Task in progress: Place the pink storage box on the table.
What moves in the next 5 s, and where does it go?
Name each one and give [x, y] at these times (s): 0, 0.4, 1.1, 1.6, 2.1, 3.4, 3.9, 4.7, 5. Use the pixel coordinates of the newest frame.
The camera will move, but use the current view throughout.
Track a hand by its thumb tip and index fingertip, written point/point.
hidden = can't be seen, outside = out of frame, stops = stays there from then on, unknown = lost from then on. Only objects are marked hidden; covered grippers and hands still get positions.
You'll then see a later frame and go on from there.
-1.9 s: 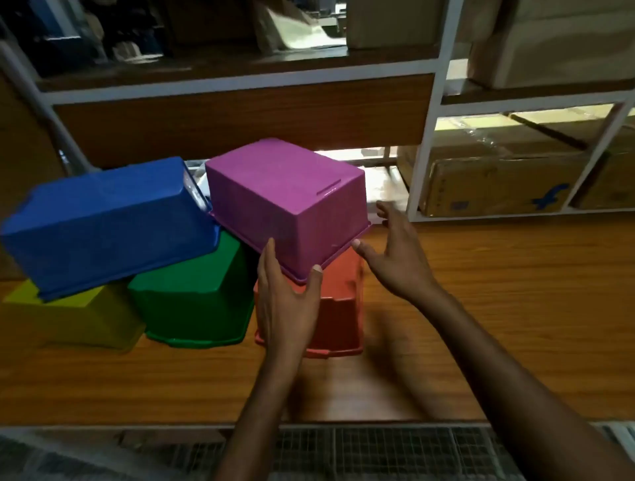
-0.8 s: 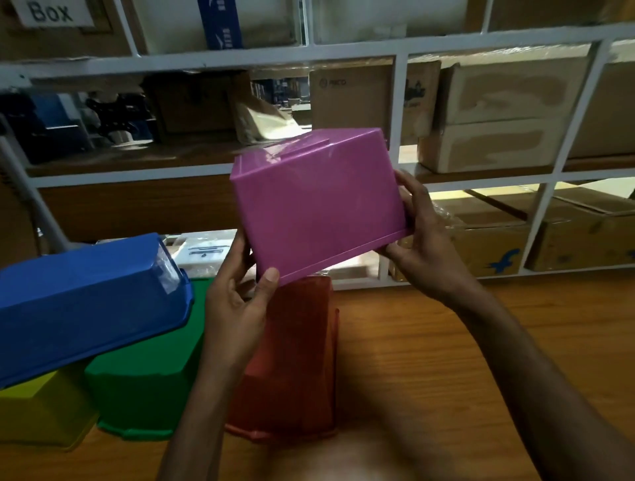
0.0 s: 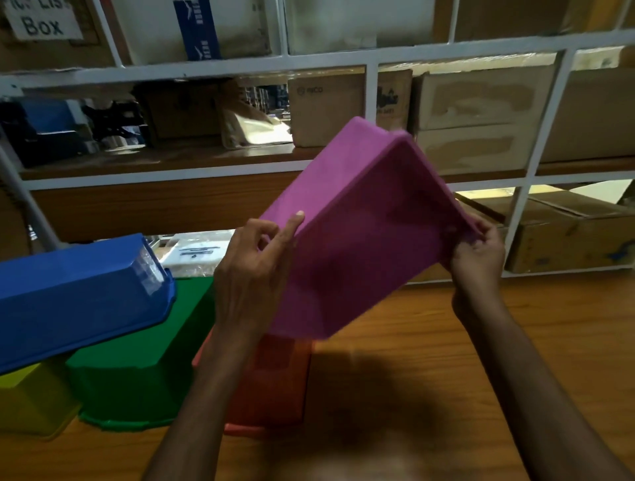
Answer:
pink storage box: [357, 228] [346, 268] [421, 373] [471, 466] outside outside outside outside outside
left hand: [287, 240]/[293, 206] [286, 264]/[287, 256] [354, 321]/[358, 333] outside/[380, 430] outside outside outside outside outside
right hand: [444, 236]/[461, 213] [393, 282]/[428, 220] [497, 331]/[478, 319] outside unknown

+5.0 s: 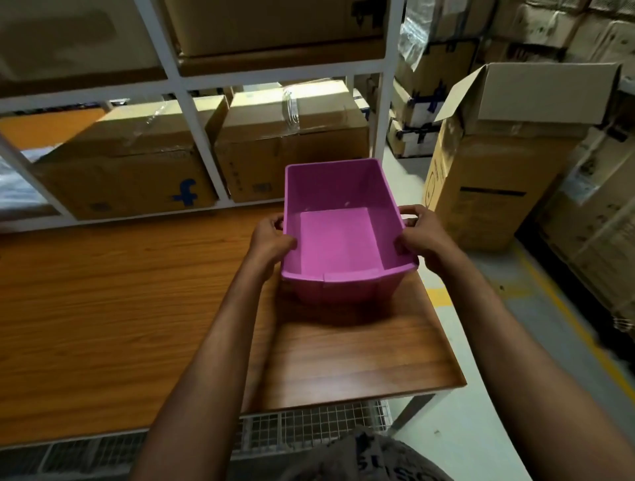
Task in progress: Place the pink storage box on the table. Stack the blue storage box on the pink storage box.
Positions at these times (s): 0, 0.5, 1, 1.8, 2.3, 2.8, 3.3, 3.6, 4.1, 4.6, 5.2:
left hand: [292, 246]/[289, 219] [296, 229]/[294, 218] [295, 228]/[296, 222] [278, 344]/[283, 344] outside outside outside outside outside outside outside
right hand: [402, 249]/[397, 218] [399, 232]/[396, 226] [397, 230]/[397, 226] [413, 330]/[414, 336] outside outside outside outside outside outside outside

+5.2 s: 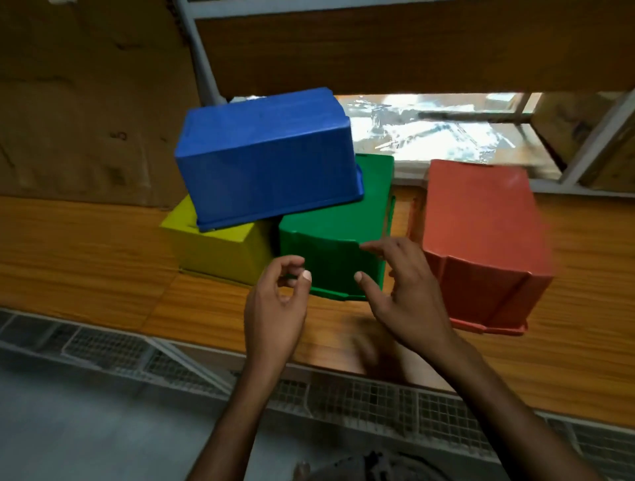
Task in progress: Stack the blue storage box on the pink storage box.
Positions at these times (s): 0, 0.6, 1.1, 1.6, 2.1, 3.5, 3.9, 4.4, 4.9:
blue storage box: [270, 159] [278, 156] [272, 134] [294, 61] [316, 26] [355, 164] [428, 184] [526, 339] outside
left hand: [300, 269]/[297, 257] [213, 172]/[165, 149] [187, 118]/[154, 102] [107, 34]/[129, 13] [219, 94]/[196, 71] [247, 141]/[256, 129] [300, 214]/[303, 180] [390, 403]/[403, 376] outside
right hand: [357, 271]/[359, 243] [298, 169]/[332, 114] [297, 187]/[307, 71] [360, 112]/[359, 27] [386, 99]/[382, 78] [415, 186]/[412, 155] [496, 292]/[536, 228] outside unknown

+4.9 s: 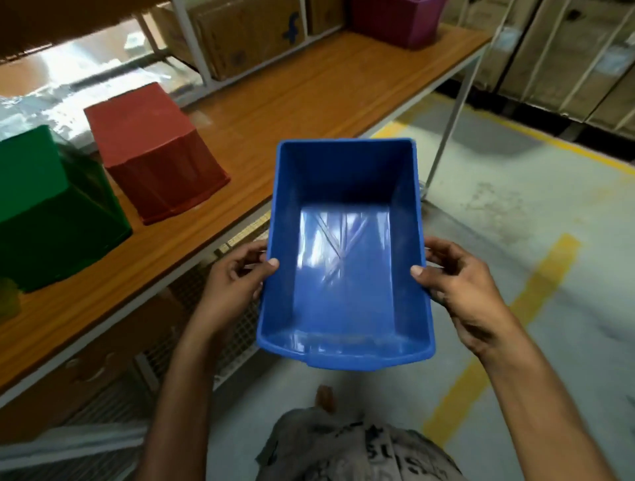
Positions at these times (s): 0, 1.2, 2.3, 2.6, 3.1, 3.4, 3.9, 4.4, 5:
blue storage box: [345, 253] [541, 216] [551, 43] outside outside outside outside outside outside
left hand: [272, 260]/[274, 240] [487, 202]/[490, 191] [507, 36]/[509, 24] outside outside outside outside outside outside
right hand: [413, 271]/[417, 240] [588, 249]/[596, 231] [598, 44]/[599, 29] outside outside outside outside outside outside

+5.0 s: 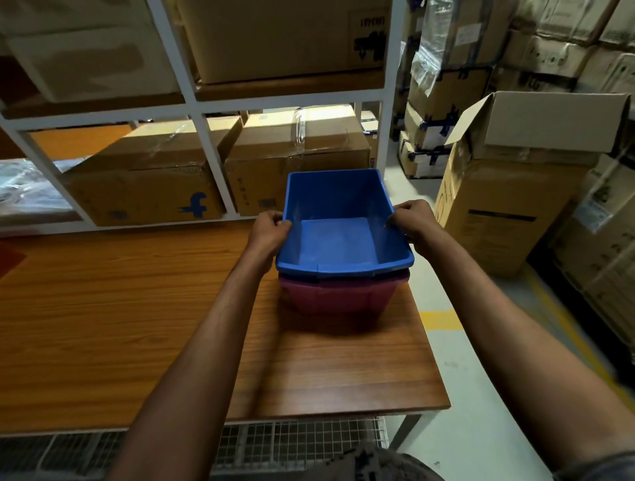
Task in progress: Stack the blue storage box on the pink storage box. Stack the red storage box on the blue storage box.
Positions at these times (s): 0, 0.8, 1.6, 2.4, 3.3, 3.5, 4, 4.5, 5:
blue storage box: [341, 224] [347, 157] [349, 134] [344, 156] [343, 221] [345, 221] [349, 199] stops
left hand: [287, 221]/[289, 219] [283, 159]/[267, 168] [214, 126]/[210, 126] [269, 161]/[270, 153] [284, 217]/[286, 213] [279, 220]/[281, 215] [264, 276]/[261, 259] outside/[272, 463] outside
right hand: [390, 228]/[387, 222] [403, 175]/[413, 161] [393, 49]/[381, 35] [406, 148]/[399, 131] [396, 212]/[390, 207] [398, 220]/[398, 213] [396, 281]/[400, 263] outside/[339, 480] outside

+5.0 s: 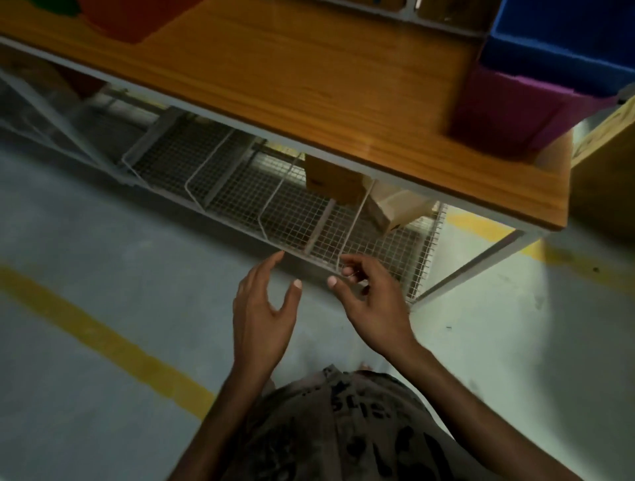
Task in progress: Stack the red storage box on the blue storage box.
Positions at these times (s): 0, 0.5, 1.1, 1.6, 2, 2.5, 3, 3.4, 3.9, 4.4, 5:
red storage box: [134, 16] [134, 16] [134, 16] [134, 16] [134, 16] [134, 16] outside outside outside outside outside
left hand: [297, 281]/[283, 252] [90, 289]/[75, 265] outside outside outside outside outside outside outside outside outside
right hand: [333, 278]/[340, 259] [118, 277]/[133, 256] outside/[14, 129] outside outside [86, 10]/[116, 2] outside outside outside outside outside

